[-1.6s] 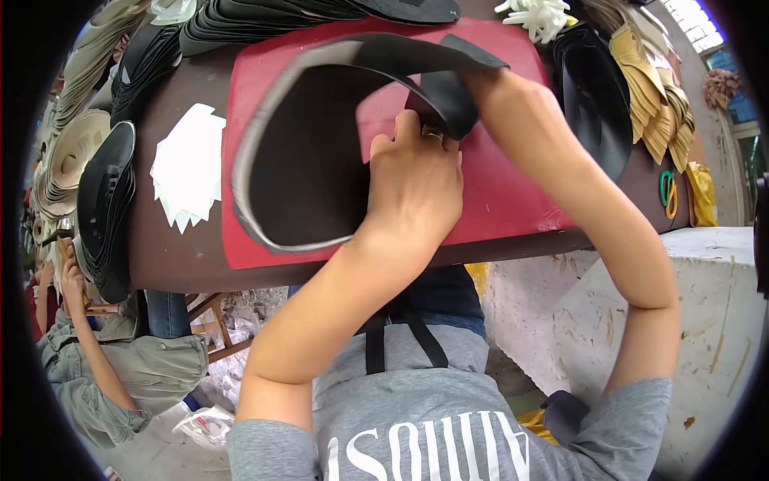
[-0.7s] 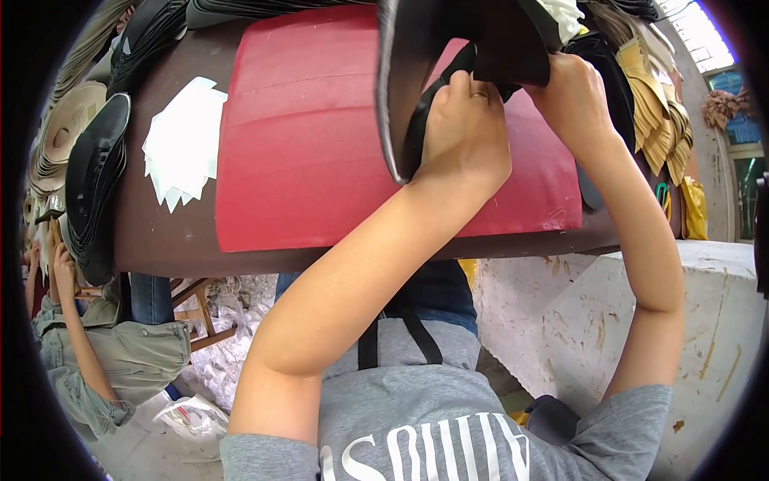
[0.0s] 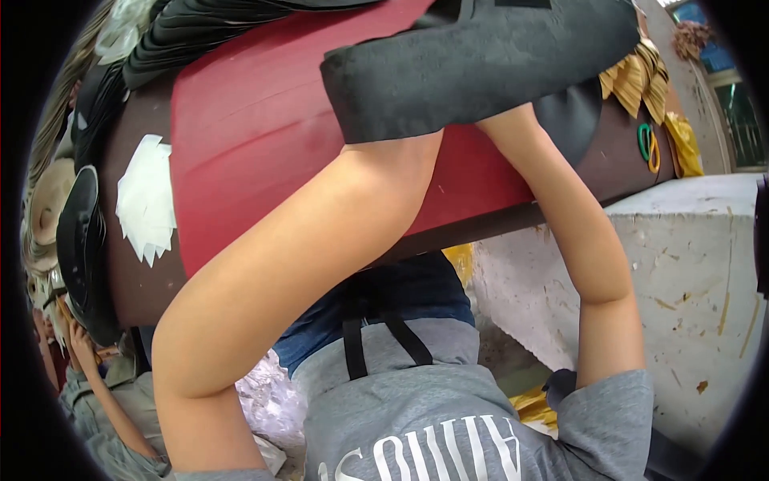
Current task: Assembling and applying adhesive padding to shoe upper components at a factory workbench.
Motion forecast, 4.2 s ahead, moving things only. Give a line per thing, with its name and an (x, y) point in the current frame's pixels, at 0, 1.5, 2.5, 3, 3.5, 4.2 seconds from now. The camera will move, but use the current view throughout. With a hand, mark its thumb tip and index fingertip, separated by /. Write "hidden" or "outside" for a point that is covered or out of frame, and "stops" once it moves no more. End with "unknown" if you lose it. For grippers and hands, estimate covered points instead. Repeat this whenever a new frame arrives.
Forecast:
black lined shoe upper: (475, 72) (202, 212) (193, 188) (194, 185) (204, 195) (215, 86)
left hand: (438, 88)/(440, 91) (167, 273)/(160, 238) (205, 269)/(177, 215) (212, 287)/(176, 225) (188, 297)/(167, 249) (165, 274)/(163, 260)
right hand: (434, 56)/(448, 59) (271, 230)/(239, 207) (243, 284)/(217, 221) (214, 272)/(205, 197) (226, 329)/(207, 252) (232, 252)/(217, 232)

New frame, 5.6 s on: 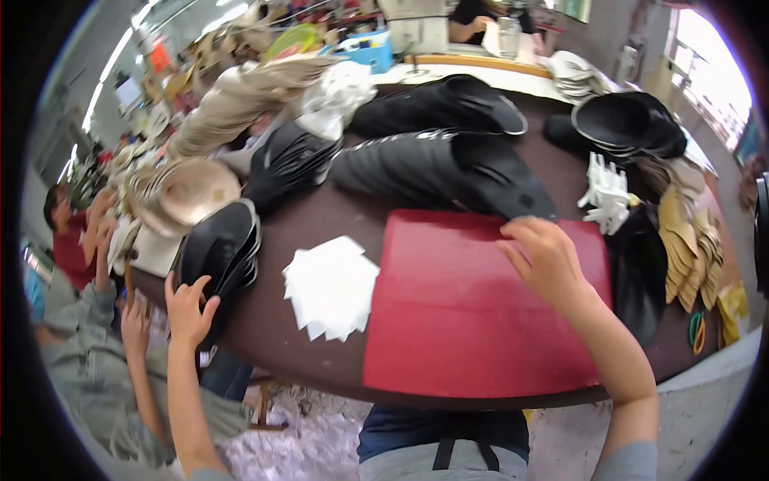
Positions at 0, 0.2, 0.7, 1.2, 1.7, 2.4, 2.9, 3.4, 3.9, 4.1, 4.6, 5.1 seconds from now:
black shoe upper with white toe cap: (502, 178) (504, 172) (501, 183) (503, 321) (464, 350) (464, 350) (464, 350) (464, 350) (464, 350) (462, 303) (486, 264) (474, 274)
white adhesive heel patch: hidden hidden hidden (339, 292) (339, 292) (332, 292) (330, 288) (368, 303) (443, 432) (488, 371) (544, 310) (544, 305)
left hand: (217, 303)/(207, 289) (312, 259)/(315, 226) (458, 221)/(474, 194) (408, 399)/(419, 342) (283, 309)/(276, 281) (276, 311)/(271, 284) (276, 308)/(272, 281) (291, 318)/(294, 300) (375, 391)/(388, 375) (425, 419)/(440, 381) (480, 408)/(499, 356) (492, 399)/(496, 382)
right hand: (506, 249)/(509, 235) (516, 208)/(514, 195) (513, 202)/(510, 199) (482, 267)/(460, 261) (304, 283)/(293, 273) (299, 283)/(293, 276) (296, 275)/(292, 274) (305, 298)/(298, 288) (466, 416)/(456, 406) (472, 421)/(466, 408) (521, 405)/(564, 385) (510, 412)/(549, 395)

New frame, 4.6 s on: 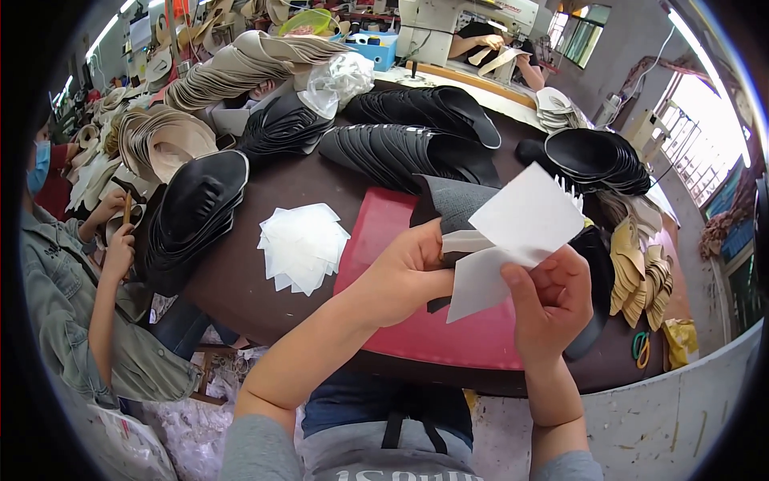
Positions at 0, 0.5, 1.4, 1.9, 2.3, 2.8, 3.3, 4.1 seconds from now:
black shoe upper with white toe cap: (457, 210) (446, 216) (445, 206) (404, 221) (404, 268) (419, 253) (425, 256) (387, 280)
white adhesive heel patch: (507, 240) (507, 235) (444, 266) (422, 277) (413, 306) (397, 295) (408, 272) hidden
left hand: (466, 286)/(480, 236) (481, 260)/(480, 256) (484, 256)/(476, 245) (439, 242)/(448, 208) (374, 285)/(383, 237) (380, 277)/(384, 260) (367, 313)/(368, 303) (439, 269)/(448, 258)
right hand: (503, 273)/(537, 249) (496, 274)/(528, 246) (509, 255)/(506, 243) (478, 267)/(482, 265) (437, 249)/(442, 256) (452, 266)/(452, 282) (453, 252)/(447, 253) (501, 267)/(497, 257)

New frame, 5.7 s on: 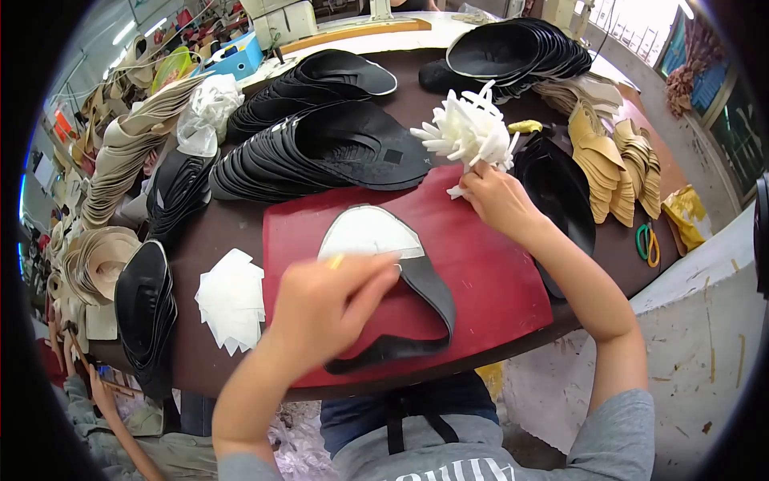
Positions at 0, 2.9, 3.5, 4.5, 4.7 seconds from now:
black shoe upper with white toe cap: (390, 283) (411, 304) (383, 319) (339, 343) (348, 348)
white adhesive heel patch: hidden (392, 364) (381, 376) (331, 388) (337, 378)
bunch of white foam strips: (471, 130) (514, 244) stops
single white foam strip: (459, 190) (404, 295) (396, 304) (358, 305) (363, 308)
left hand: (384, 283)/(390, 266) (384, 336)/(394, 304) (371, 355)/(380, 317) (317, 376)/(315, 344) (307, 371)/(309, 346)
right hand: (469, 192)/(470, 189) (410, 318)/(415, 306) (402, 319)/(400, 310) (353, 357)/(330, 356) (379, 343)/(366, 327)

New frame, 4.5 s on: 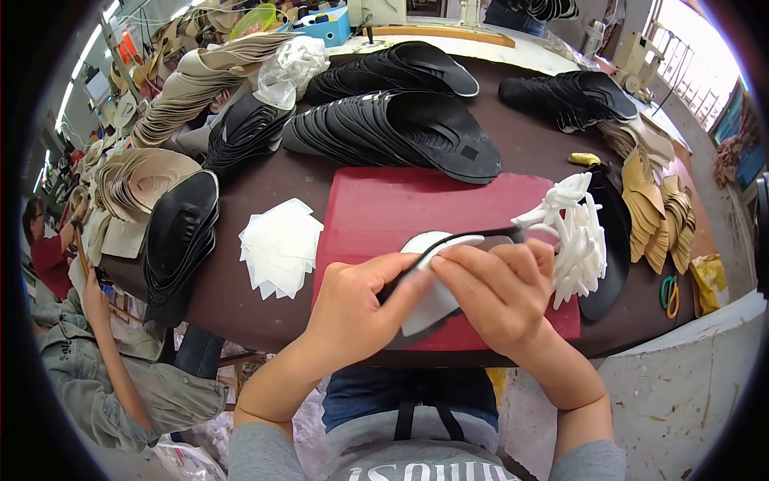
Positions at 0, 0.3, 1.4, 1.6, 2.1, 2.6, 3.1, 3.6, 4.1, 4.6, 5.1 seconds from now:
black shoe upper with white toe cap: (439, 265) (449, 269) (416, 242) (375, 231) (473, 259) (498, 253) (508, 232) (502, 240) stops
white adhesive heel patch: (430, 301) (444, 288) (404, 267) (336, 258) hidden hidden hidden hidden hidden hidden hidden
bunch of white foam strips: (571, 234) (571, 234) (571, 234) (571, 234) (579, 214) (566, 140) (561, 156) stops
single white foam strip: (447, 245) (450, 248) (403, 234) (298, 204) (395, 190) (462, 183) (453, 171) (437, 189) stops
black shoe lining piece: (610, 240) (610, 240) (610, 240) (610, 240) (610, 240) (610, 240) (643, 214) (638, 253) (462, 274) (440, 276) (445, 278)
left hand: (419, 287)/(422, 257) (418, 276)/(422, 254) (426, 317)/(427, 294) (360, 293)/(388, 256) (430, 206)/(444, 162) (483, 342)/(506, 324) (499, 313)/(509, 301) (595, 253)/(578, 249) (435, 279)/(419, 254) (413, 289)/(397, 266) (413, 295)/(399, 274)
right hand: (460, 273)/(450, 261) (489, 261)/(492, 238) (492, 259)/(495, 234) (498, 279)/(494, 253) (573, 257)/(607, 220) (552, 141)/(572, 116) (617, 289)/(619, 280) (632, 283)/(632, 287) (508, 281)/(511, 252) (481, 289)/(484, 270) (485, 290)/(487, 273)

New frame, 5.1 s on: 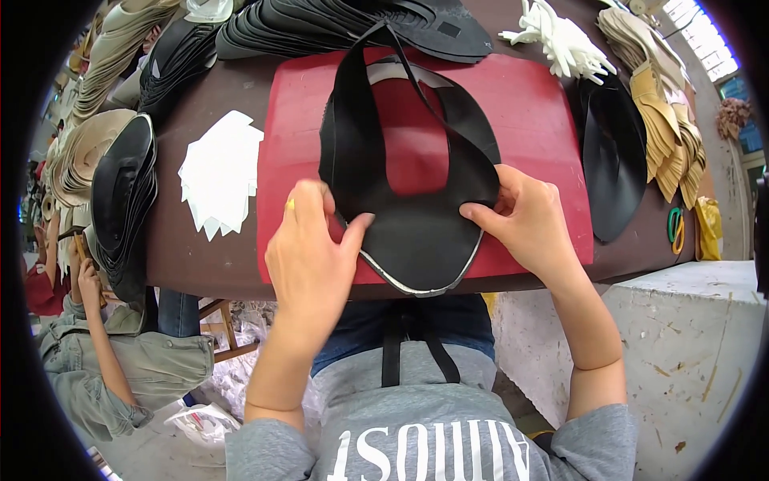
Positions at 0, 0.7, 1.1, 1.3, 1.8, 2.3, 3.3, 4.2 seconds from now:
black shoe upper with white toe cap: (457, 114) (368, 175) (360, 176) (347, 168) (384, 160) (373, 111) (458, 106) (359, 261)
black shoe lining piece: (408, 202) (448, 168) (430, 169) (413, 201) (455, 192) (452, 174) (493, 124) (328, 416)
left hand: (366, 229)/(340, 200) (471, 268)/(466, 217) (460, 247)/(461, 200) (454, 236)/(459, 192) (461, 223)/(463, 191) (483, 183)/(485, 153) (498, 170)/(486, 138) (416, 108)/(419, 97)
right hand: (477, 213)/(479, 187) (494, 153)/(493, 134) (494, 150)/(495, 138) (489, 141)/(487, 127) (515, 151)/(511, 141) (524, 142)/(522, 134) (539, 125)/(530, 110) (438, 177)/(423, 169)

